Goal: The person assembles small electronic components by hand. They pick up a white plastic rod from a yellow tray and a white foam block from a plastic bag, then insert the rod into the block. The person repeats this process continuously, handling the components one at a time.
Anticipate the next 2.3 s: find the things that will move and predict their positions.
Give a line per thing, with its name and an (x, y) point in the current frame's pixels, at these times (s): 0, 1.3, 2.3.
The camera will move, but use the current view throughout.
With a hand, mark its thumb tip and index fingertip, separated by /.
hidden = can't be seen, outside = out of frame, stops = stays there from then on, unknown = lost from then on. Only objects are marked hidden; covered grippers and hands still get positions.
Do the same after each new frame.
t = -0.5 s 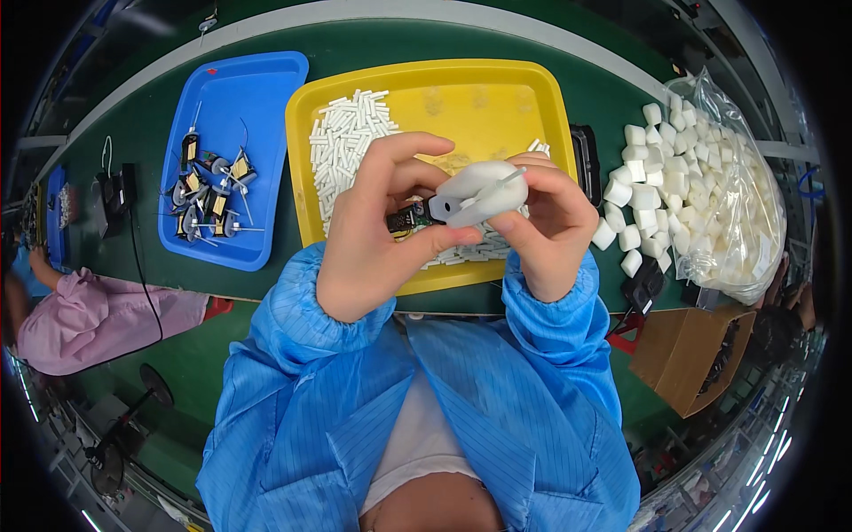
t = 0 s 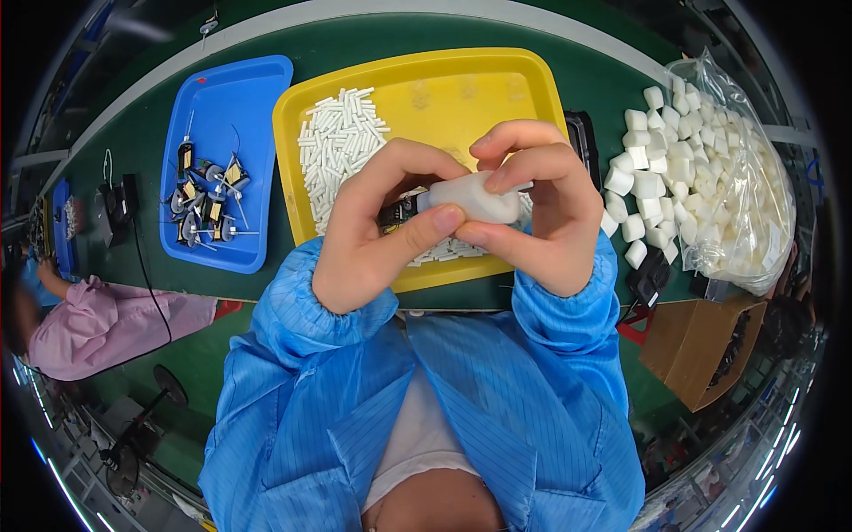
white foam block: (479, 198) outside hidden
black electronic component with grey disc and thin stem: hidden outside (399, 209)
left hand: (456, 216)/(457, 178) outside (426, 226)/(432, 190)
right hand: (460, 229)/(489, 181) (515, 157)/(511, 146) (528, 189)/(534, 154)

